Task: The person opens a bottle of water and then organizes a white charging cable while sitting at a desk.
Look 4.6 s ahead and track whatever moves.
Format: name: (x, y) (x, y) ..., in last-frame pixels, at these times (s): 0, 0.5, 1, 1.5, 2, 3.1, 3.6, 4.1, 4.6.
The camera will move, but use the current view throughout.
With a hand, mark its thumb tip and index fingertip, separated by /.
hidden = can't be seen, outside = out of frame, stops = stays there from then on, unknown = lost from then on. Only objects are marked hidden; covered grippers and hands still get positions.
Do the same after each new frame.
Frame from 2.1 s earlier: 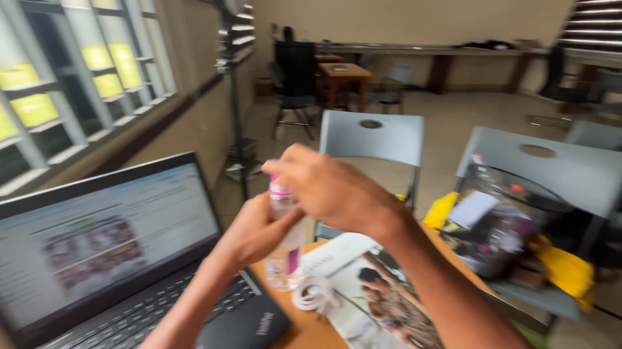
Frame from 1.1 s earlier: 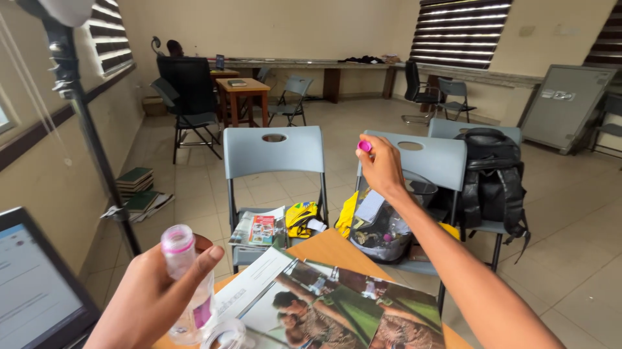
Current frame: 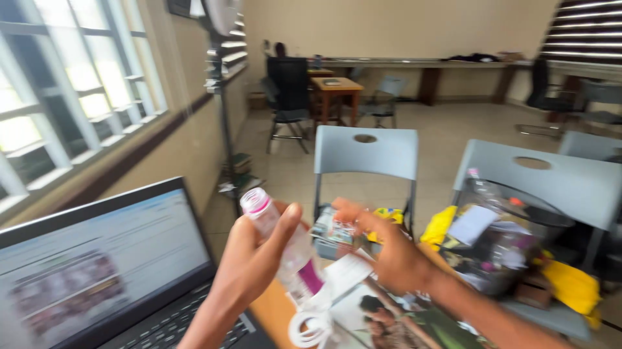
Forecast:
clear plastic bottle with magenta label: (290, 252) (316, 243) (286, 238) (272, 234) (281, 240) (284, 239) (284, 239) (283, 242) (281, 250)
left hand: (298, 214)/(302, 228) (287, 264)/(276, 245) (283, 281)/(281, 258) (280, 285)/(277, 255) (269, 277)/(281, 255) (267, 289)/(272, 259) (265, 294)/(275, 260) (263, 294)/(271, 261) (283, 299)/(266, 255)
right hand: (344, 255)/(338, 218) (301, 291)/(304, 247) (310, 284)/(300, 254) (300, 298)/(298, 246) (305, 287)/(303, 245) (305, 292)/(307, 249) (300, 294)/(300, 252) (298, 298)/(304, 253) (296, 295)/(291, 258)

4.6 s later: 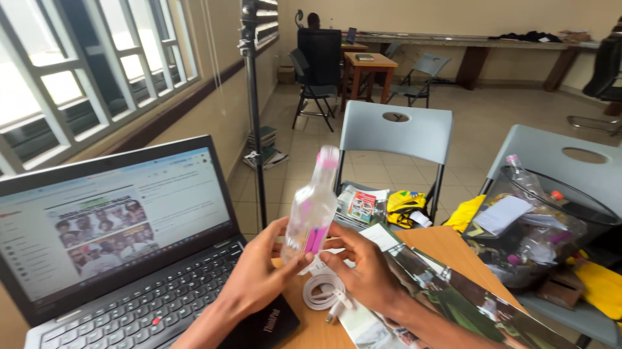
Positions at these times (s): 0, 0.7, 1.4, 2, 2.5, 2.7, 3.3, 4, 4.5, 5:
clear plastic bottle with magenta label: (312, 213) (294, 228) (309, 222) (333, 195) (408, 189) (411, 190) (413, 187) (421, 181) (427, 198) (419, 213)
left hand: (311, 257)/(297, 217) (322, 259)/(283, 215) (335, 247)/(275, 184) (347, 231)/(333, 185) (429, 223)/(408, 181) (432, 226)/(407, 180) (434, 222)/(411, 175) (442, 211)/(420, 174) (436, 222)/(422, 189) (414, 236)/(409, 199)
right hand: (322, 257)/(320, 223) (334, 254)/(327, 230) (366, 215)/(355, 202) (437, 178)/(430, 175) (526, 166)/(524, 161) (540, 172)/(546, 167) (540, 206)/(550, 193) (543, 207)/(542, 207) (571, 214)/(566, 215) (565, 219)/(561, 219)

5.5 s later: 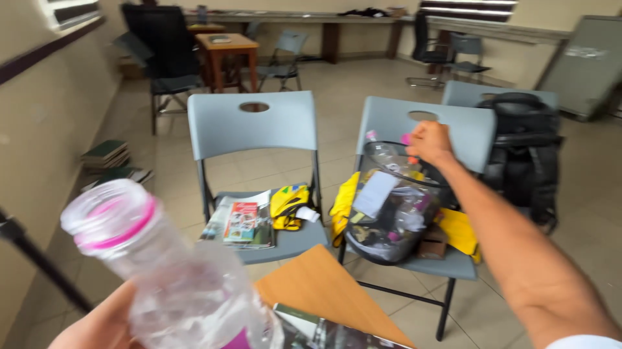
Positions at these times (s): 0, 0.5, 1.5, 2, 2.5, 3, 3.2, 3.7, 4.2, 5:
clear plastic bottle with magenta label: (190, 301) (197, 297) outside outside outside outside outside outside outside outside
pink bottle cap: (406, 140) (352, 115) outside outside outside outside outside outside outside hidden
left hand: (144, 298)/(184, 282) (209, 345)/(182, 265) outside outside outside outside outside outside outside unknown
right hand: (412, 140)/(413, 140) (357, 114)/(347, 107) outside outside outside outside outside outside outside unknown

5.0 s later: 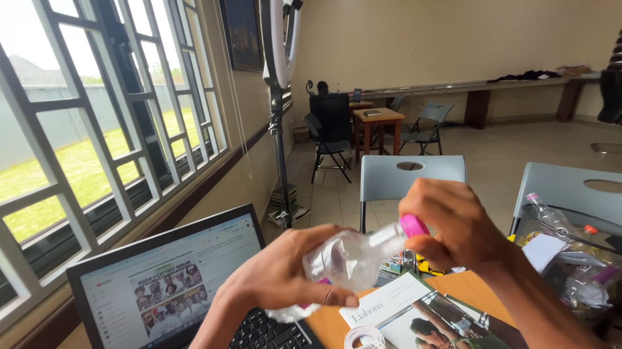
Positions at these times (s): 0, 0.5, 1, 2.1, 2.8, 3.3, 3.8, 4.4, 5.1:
clear plastic bottle with magenta label: (335, 269) (341, 247) (352, 254) (338, 224) (354, 229) (355, 235) (355, 237) (349, 236) (340, 243)
pink bottle cap: (413, 227) (403, 203) (400, 201) (344, 129) (340, 131) (339, 138) (339, 139) (336, 134) (357, 146)
left hand: (351, 303)/(352, 242) (357, 278)/(342, 221) (370, 270)/(353, 224) (319, 211)/(309, 163) (334, 214)/(333, 180) (337, 212)/(334, 192) (337, 211)/(331, 197) (327, 205)/(330, 188) (339, 226)/(336, 183)
right hand: (404, 231)/(413, 218) (394, 199)/(407, 208) (400, 190)/(407, 202) (346, 223)/(346, 168) (357, 221)/(352, 169) (359, 221)/(351, 179) (360, 217)/(350, 182) (365, 215)/(348, 170) (363, 219)/(346, 181)

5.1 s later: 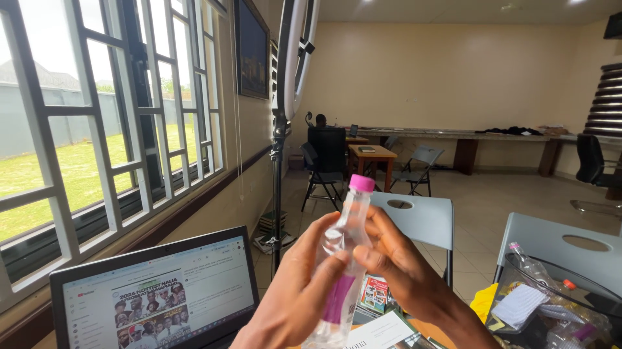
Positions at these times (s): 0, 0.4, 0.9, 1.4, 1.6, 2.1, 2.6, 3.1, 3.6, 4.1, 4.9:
pink bottle cap: (362, 183) (366, 187) (370, 186) (370, 186) (369, 186) (385, 182) (388, 181) (383, 177) (377, 173) (372, 175) (375, 182)
left hand: (341, 255)/(339, 215) (343, 258)/(332, 214) (347, 260)/(333, 212) (345, 259)/(335, 214) (346, 260)/(336, 214) (354, 262)/(345, 217) (354, 264)/(348, 217) (344, 255)/(343, 215) (334, 245)/(340, 213) (343, 252)/(340, 222) (346, 256)/(343, 227)
right hand: (363, 250)/(348, 214) (355, 258)/(348, 221) (358, 261)/(352, 215) (359, 261)/(352, 214) (358, 261)/(352, 217) (372, 244)/(359, 211) (368, 245)/(355, 206) (368, 239)/(354, 208) (370, 241)/(358, 200) (363, 252)/(359, 195) (381, 222)/(363, 203)

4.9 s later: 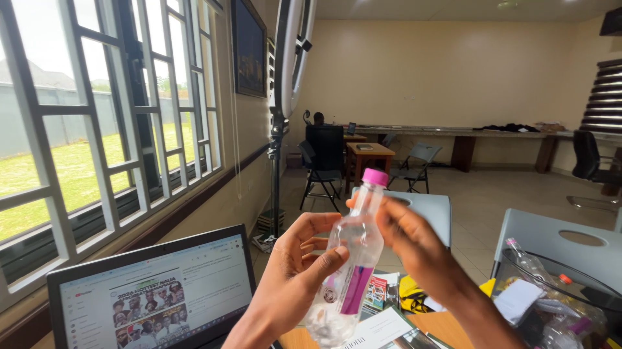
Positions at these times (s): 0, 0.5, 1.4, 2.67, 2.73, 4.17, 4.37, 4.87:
clear plastic bottle with magenta label: (351, 264) (370, 300) (350, 274) (171, 332) (168, 330) (354, 278) (365, 262) (421, 234)
pink bottle cap: (375, 176) (400, 226) hidden (217, 248) (213, 246) hidden hidden (412, 203)
left hand: (347, 249)/(344, 221) (341, 290)/(353, 260) (353, 299)/(349, 245) (211, 347)/(193, 282) (206, 345)/(190, 279) (362, 318)/(369, 246) (369, 292)/(365, 236) (378, 292)/(369, 243)
right hand: (381, 216)/(363, 199) (406, 213)/(402, 219) (377, 226)/(397, 240) unknown

